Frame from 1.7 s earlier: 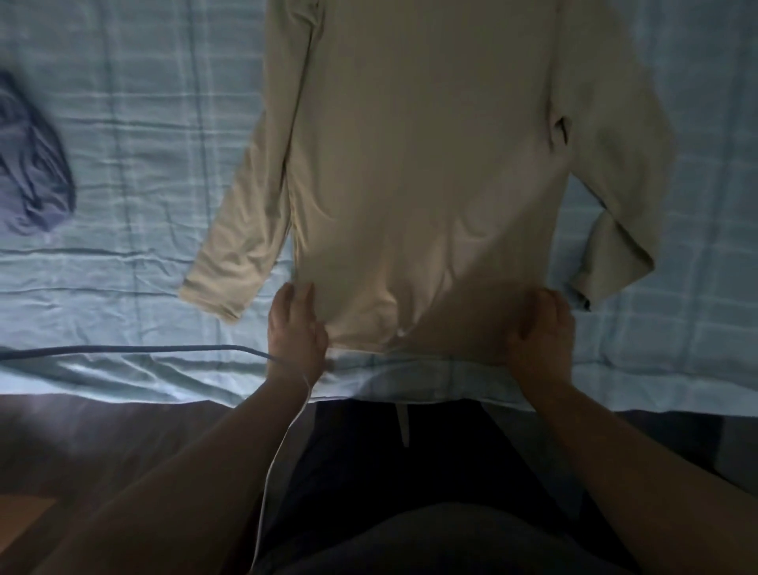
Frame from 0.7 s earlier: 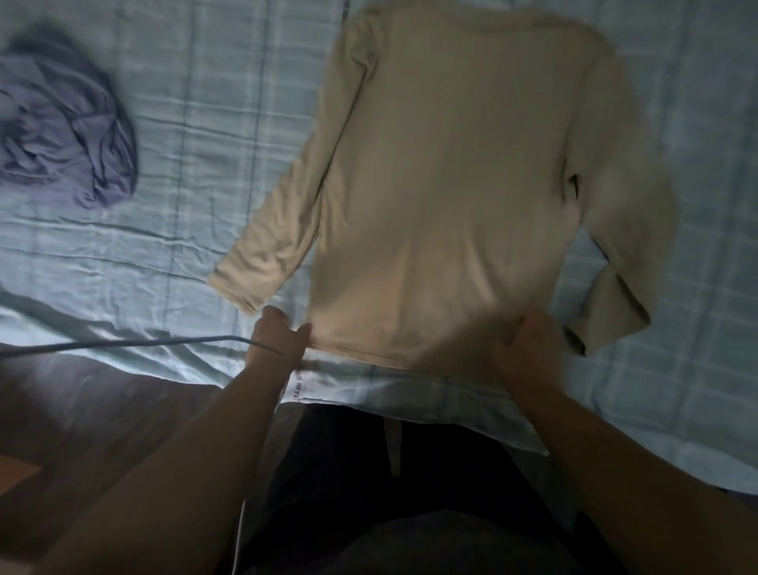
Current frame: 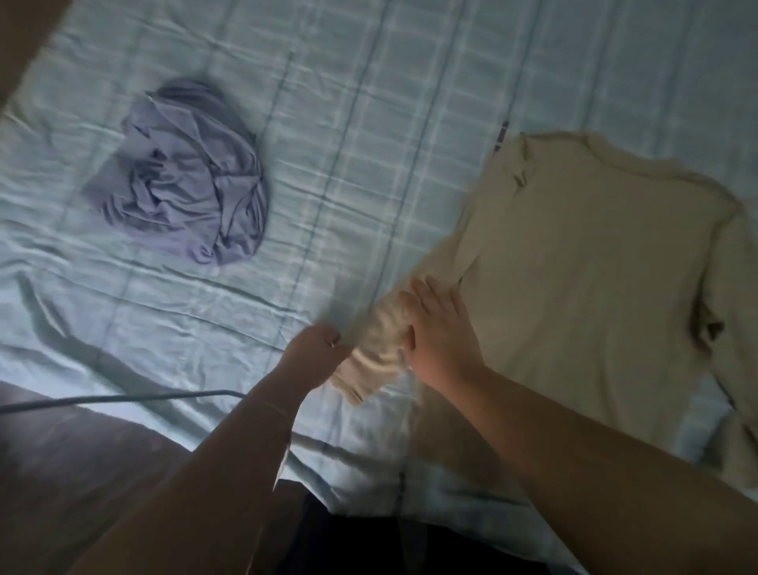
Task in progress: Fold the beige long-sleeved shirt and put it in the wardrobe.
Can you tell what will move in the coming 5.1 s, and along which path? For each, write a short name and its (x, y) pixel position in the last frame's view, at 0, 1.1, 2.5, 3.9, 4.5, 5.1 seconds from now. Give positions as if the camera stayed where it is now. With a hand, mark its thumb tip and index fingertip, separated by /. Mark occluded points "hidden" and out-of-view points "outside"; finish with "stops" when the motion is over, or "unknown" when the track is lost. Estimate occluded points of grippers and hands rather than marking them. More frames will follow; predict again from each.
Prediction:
beige long-sleeved shirt: (580, 308) (534, 256) (594, 281) (589, 290) (637, 303) (693, 292)
left hand: (352, 342)/(340, 348) (227, 230)/(227, 220) (432, 227)/(452, 215) (696, 334)/(701, 311) outside outside
right hand: (414, 336)/(407, 303) (305, 243)/(314, 207) (506, 210)/(508, 225) outside outside outside

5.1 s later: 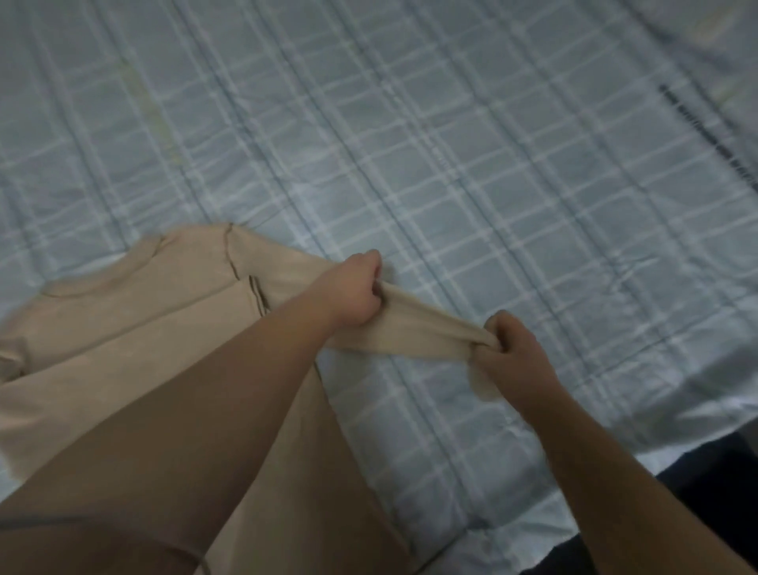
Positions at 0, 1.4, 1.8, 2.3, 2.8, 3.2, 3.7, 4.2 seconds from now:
beige long-sleeved shirt: (184, 368) (210, 346) (201, 366) (198, 395) (165, 437) (175, 444) stops
left hand: (371, 292)/(373, 280) (395, 266)/(399, 245) (360, 276)/(369, 286) (163, 316)/(157, 321) outside (1, 460)/outside outside outside
right hand: (473, 352)/(487, 346) (543, 279)/(545, 280) (426, 290)/(415, 276) (280, 319)/(286, 279) (166, 369)/(167, 328) (161, 378)/(168, 334) (330, 496)/(355, 444) (383, 536)/(394, 525)

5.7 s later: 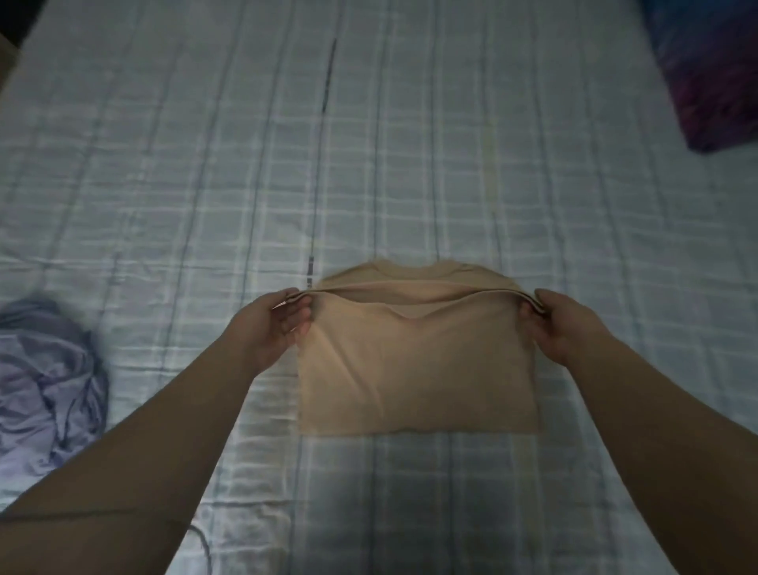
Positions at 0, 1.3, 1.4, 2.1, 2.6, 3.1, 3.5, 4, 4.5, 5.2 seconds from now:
beige long-sleeved shirt: (417, 353) (420, 329) (420, 329) (420, 329) (420, 329) (416, 311) (417, 315) (391, 321) (353, 326) (355, 322)
left hand: (293, 295)/(301, 293) (408, 290)/(403, 260) (409, 289)/(403, 259) (355, 379)/(353, 348) (362, 372)/(358, 343) (545, 302)/(519, 285) (517, 301)/(503, 279) (412, 265)/(430, 239) (311, 281)/(316, 255) (346, 375)/(347, 343)
right hand: (536, 295)/(530, 294) (452, 292)/(460, 263) (451, 291)/(460, 262) (486, 368)/(491, 337) (498, 375)/(501, 344) (511, 378)/(524, 383) (508, 388)/(516, 378) (394, 365)/(412, 324) (294, 398)/(309, 342) (373, 381)/(375, 347)

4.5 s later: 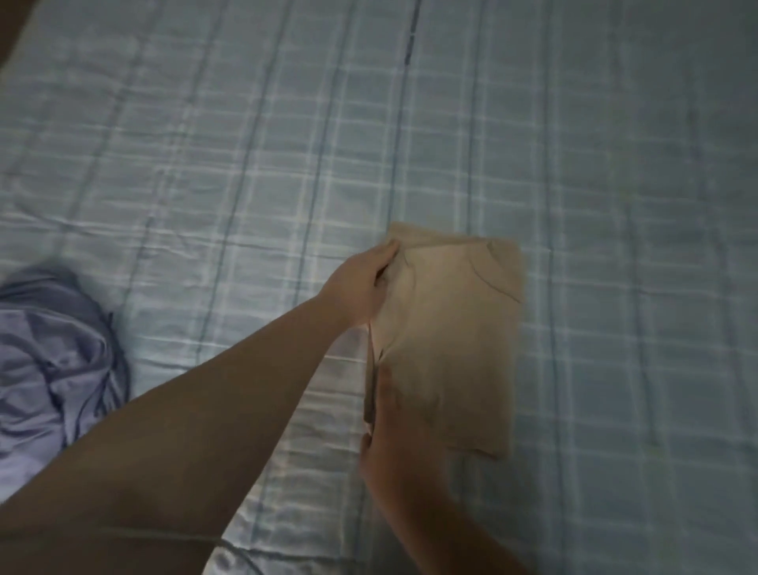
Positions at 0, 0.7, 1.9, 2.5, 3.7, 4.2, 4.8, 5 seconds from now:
beige long-sleeved shirt: (441, 341) (445, 337) (445, 337) (455, 419) (448, 418) (599, 549) hidden hidden
left hand: (389, 277)/(395, 243) (430, 407)/(432, 364) outside/(417, 555) (406, 383)/(419, 393) (426, 399)/(374, 396) outside/(548, 539) unknown
right hand: (364, 434)/(387, 360) (463, 418)/(467, 372) outside/(480, 572) (535, 380)/(531, 397) (503, 408)/(517, 426) outside unknown

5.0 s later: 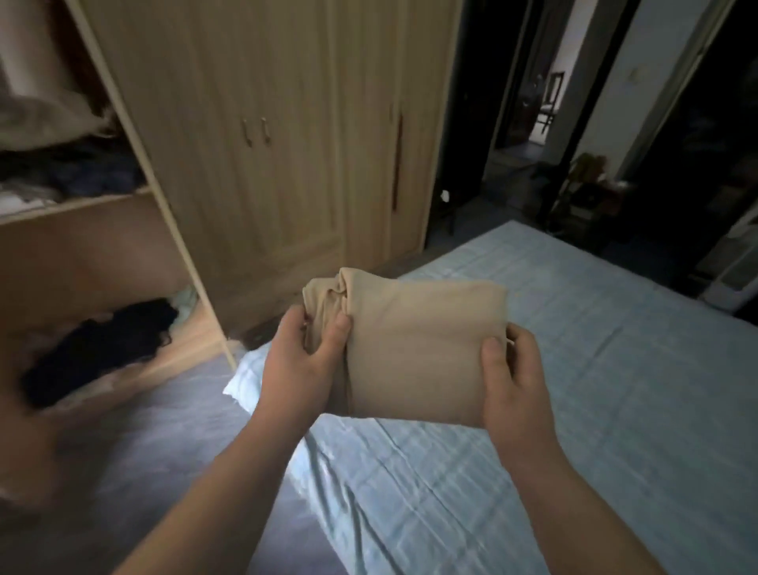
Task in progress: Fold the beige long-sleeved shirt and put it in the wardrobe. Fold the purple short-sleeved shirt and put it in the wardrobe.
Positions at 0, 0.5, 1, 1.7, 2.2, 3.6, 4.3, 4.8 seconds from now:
beige long-sleeved shirt: (409, 347) outside outside outside outside outside hidden hidden
left hand: (345, 317)/(331, 330) outside outside outside outside outside (139, 268)/(179, 262) (255, 310)/(282, 310)
right hand: (491, 337)/(487, 329) (71, 282)/(65, 271) (17, 197)/(5, 185) outside outside/(11, 156) (7, 169)/(24, 159) (144, 289)/(181, 279) (261, 332)/(293, 324)

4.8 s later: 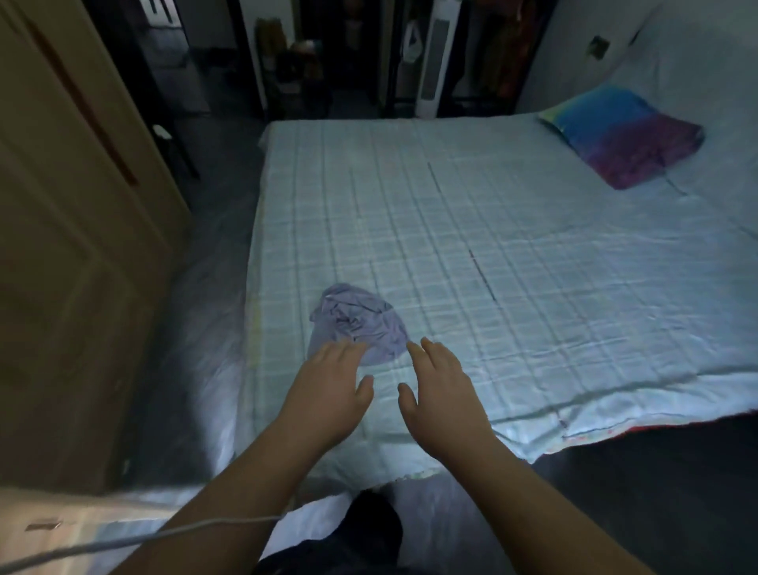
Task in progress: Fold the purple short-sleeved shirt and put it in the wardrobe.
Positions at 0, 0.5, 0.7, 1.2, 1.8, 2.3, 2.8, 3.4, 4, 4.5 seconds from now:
purple short-sleeved shirt: (355, 322) (355, 322) (355, 322) (355, 318) (405, 275) (549, 259) (608, 202) (619, 176) (604, 195) (595, 265)
left hand: (369, 376)/(359, 350) (321, 318)/(320, 319) (320, 343)/(322, 338) (332, 342)/(329, 342) (392, 224)/(389, 221) (559, 247)/(558, 236) (687, 99)/(681, 96) (734, 43)/(747, 32) (702, 18)/(700, 36) (617, 176)/(636, 162)
right hand: (401, 385)/(413, 343) (371, 313)/(371, 300) (351, 340)/(346, 331) (339, 351)/(346, 345) (416, 221)/(408, 215) (607, 173)/(584, 173) (702, 120)/(706, 122) (746, 43)/(722, 38) (753, 39)/(734, 59) (672, 201)/(660, 181)

